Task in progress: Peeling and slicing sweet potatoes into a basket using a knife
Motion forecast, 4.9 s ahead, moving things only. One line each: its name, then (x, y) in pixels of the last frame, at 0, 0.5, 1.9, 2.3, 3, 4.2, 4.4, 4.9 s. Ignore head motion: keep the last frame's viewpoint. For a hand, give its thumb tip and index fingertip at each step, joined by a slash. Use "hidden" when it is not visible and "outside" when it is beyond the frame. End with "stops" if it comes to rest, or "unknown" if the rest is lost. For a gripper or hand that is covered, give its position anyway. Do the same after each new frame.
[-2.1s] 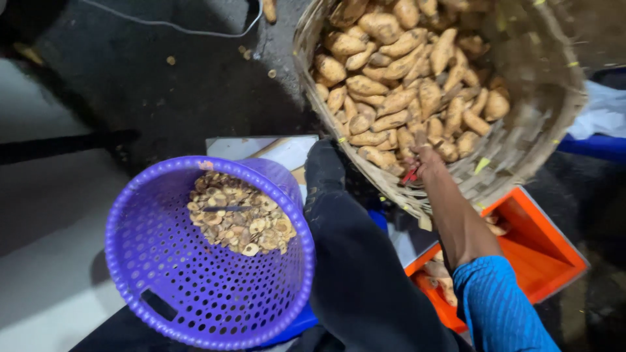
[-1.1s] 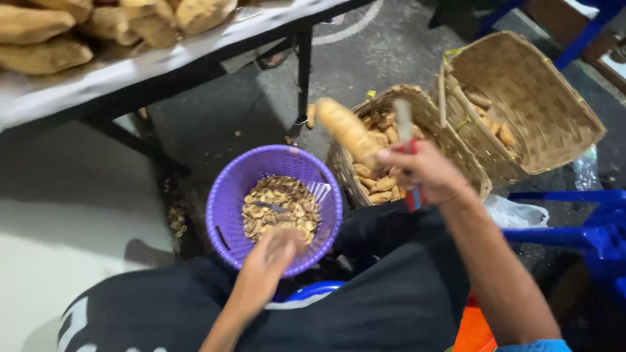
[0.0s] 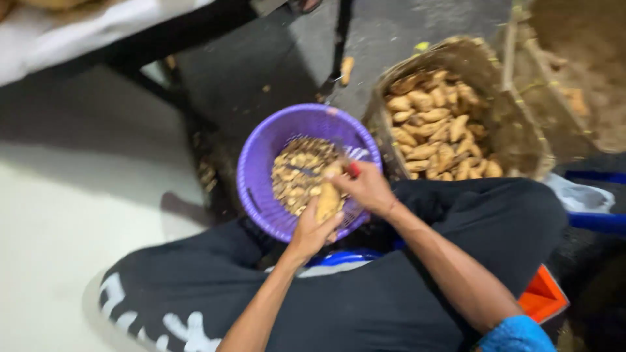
red utility knife: (352, 169) (346, 170) (356, 168) (348, 176) (353, 171) (355, 180) (344, 181) (316, 193)
long pale sweet potato: (330, 198) (327, 198) (331, 210) (322, 208) (328, 204) (304, 178) (291, 190) (280, 179)
left hand: (342, 215)/(334, 203) (328, 204)/(332, 196) (320, 196)/(342, 209) (316, 194)/(335, 206) (328, 204)/(335, 199) (296, 183)/(295, 170) (276, 181)/(298, 179) (309, 194)/(289, 178)
right hand: (326, 177)/(333, 177) (323, 190)/(327, 174) (336, 164)/(340, 175) (322, 183)/(324, 176) (326, 177)/(331, 169) (327, 180)/(337, 182) (326, 176)/(330, 183) (323, 200)/(306, 188)

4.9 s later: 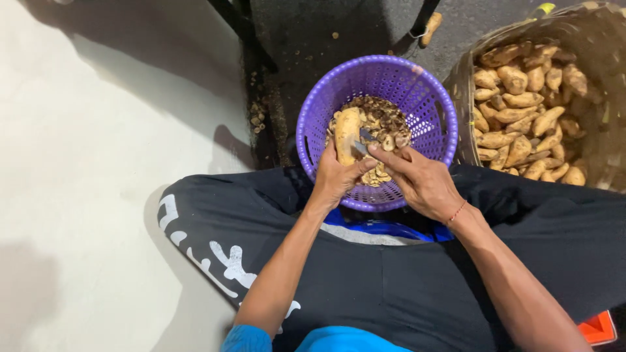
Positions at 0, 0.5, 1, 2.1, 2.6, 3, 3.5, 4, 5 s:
red utility knife: (383, 160) (390, 163) (391, 163) (407, 159) (409, 159) (441, 142) (416, 143) (379, 163) (381, 155)
long pale sweet potato: (347, 137) (343, 134) (347, 135) (345, 143) (358, 141) (399, 165) (358, 141) (350, 132) (354, 135)
left hand: (377, 159)/(356, 137) (374, 162)/(351, 134) (371, 157)/(352, 147) (339, 135)/(352, 136) (355, 144)/(348, 124) (392, 183)/(391, 165) (378, 161)/(364, 145) (375, 153)/(355, 142) (379, 156)/(361, 153)
right hand: (389, 169)/(375, 152) (386, 174)/(369, 158) (388, 172)/(369, 159) (407, 153)/(390, 146) (388, 156)/(389, 156) (425, 133)/(422, 132) (421, 135)/(410, 116) (383, 173)/(371, 166) (389, 160)/(371, 147)

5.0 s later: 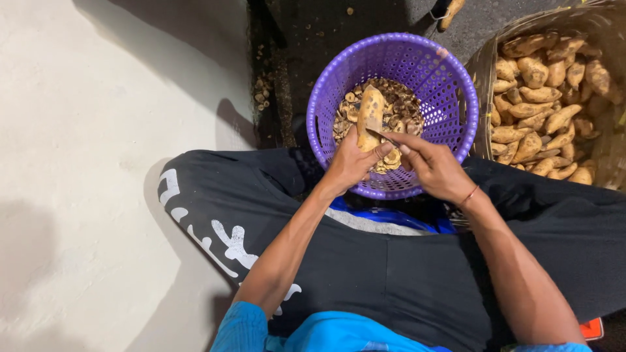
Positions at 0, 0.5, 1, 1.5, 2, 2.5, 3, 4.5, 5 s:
red utility knife: (396, 143) (418, 154) (468, 131) (466, 129) (465, 130) (464, 130) (463, 130) (440, 142) (434, 144)
long pale sweet potato: (370, 120) (375, 122) (378, 130) (376, 131) (379, 130) (385, 128) (385, 129) (391, 119) (375, 126)
left hand: (396, 144)/(374, 140) (396, 140)/(380, 139) (371, 124)/(387, 138) (360, 120)/(390, 140) (368, 125)/(385, 131) (380, 135)/(386, 125) (383, 137)/(381, 119) (385, 142)/(390, 125) (366, 137)/(378, 127)
right hand: (405, 149)/(386, 134) (424, 141)/(403, 132) (486, 105)/(456, 102) (483, 105)/(455, 104) (481, 105)/(453, 105) (479, 106)/(451, 106) (476, 106)/(450, 106) (408, 154)/(416, 132) (419, 139)/(425, 153)

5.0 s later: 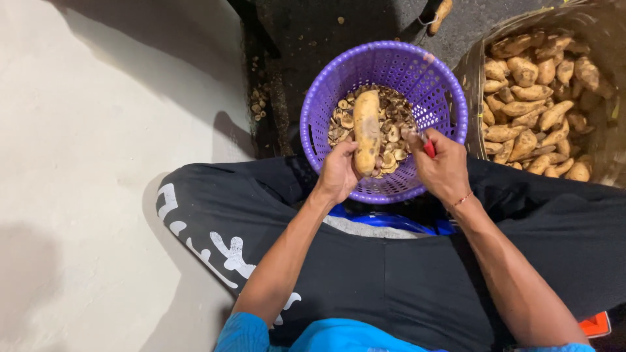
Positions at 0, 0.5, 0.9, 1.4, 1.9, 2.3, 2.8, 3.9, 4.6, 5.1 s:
red utility knife: (426, 147) (405, 162) (404, 164) (404, 167) (403, 164) (404, 163) (410, 160) (414, 158) (413, 159) (409, 161)
long pale sweet potato: (367, 131) (382, 136) (383, 137) (386, 143) (382, 141) (382, 143) (387, 147) (385, 140) (389, 148) (387, 150)
left hand: (359, 143)/(370, 132) (405, 176)/(392, 149) (408, 171)/(394, 154) (408, 172)/(393, 166) (405, 173)/(384, 153) (407, 178)/(384, 160) (408, 178)/(391, 177) (412, 170)/(393, 159) (400, 181)/(388, 170) (394, 179)/(384, 168)
right hand: (411, 142)/(417, 155) (391, 164)/(413, 165) (394, 165)/(411, 165) (401, 164)/(411, 166) (399, 161)/(408, 165) (404, 156)/(411, 163) (408, 166)/(414, 168) (409, 158)/(419, 162) (411, 158)/(416, 159) (407, 158)/(409, 158)

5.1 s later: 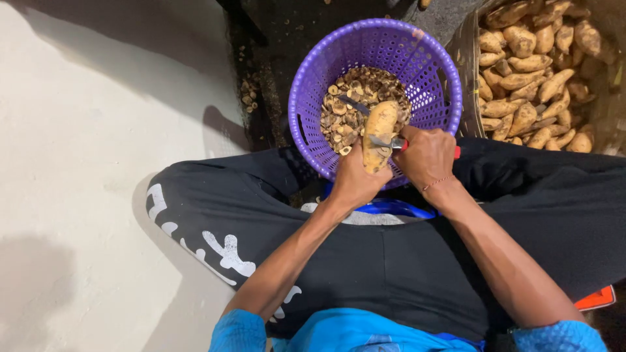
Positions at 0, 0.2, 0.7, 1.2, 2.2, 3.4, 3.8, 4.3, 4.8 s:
red utility knife: (404, 145) (408, 142) (411, 143) (408, 147) (401, 148) (407, 149) (432, 123) (564, 92) hidden
long pale sweet potato: (379, 136) (381, 138) (386, 137) (376, 126) (373, 126) (380, 136) (356, 118) (470, 112) outside
left hand: (388, 165)/(377, 155) (394, 172)/(384, 166) (397, 171)/(387, 164) (391, 162)/(379, 147) (386, 162)/(376, 149) (394, 173)/(387, 166) (378, 149)/(365, 137) (373, 138)/(388, 134) (353, 129)/(374, 145)
right hand: (402, 142)/(404, 142) (409, 149)/(411, 153) (411, 150)/(414, 154) (404, 153)/(415, 154) (398, 148)/(407, 148) (406, 158)/(411, 164) (409, 129)/(412, 143) (523, 78)/(526, 78) outside

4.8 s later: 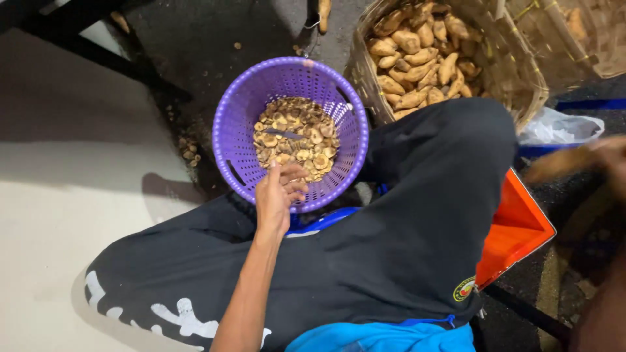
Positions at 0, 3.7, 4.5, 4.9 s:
red utility knife: hidden (440, 97) (338, 111) (356, 126)
sweet potato with dark tip: hidden (422, 107) (304, 180) (298, 178)
left hand: (274, 161)/(299, 169) (291, 185)/(289, 194) (300, 176)/(313, 173) (284, 164)/(312, 170)
right hand: (599, 144)/(594, 142) (429, 99)/(432, 97) (309, 139)/(307, 125) (331, 127)/(327, 126)

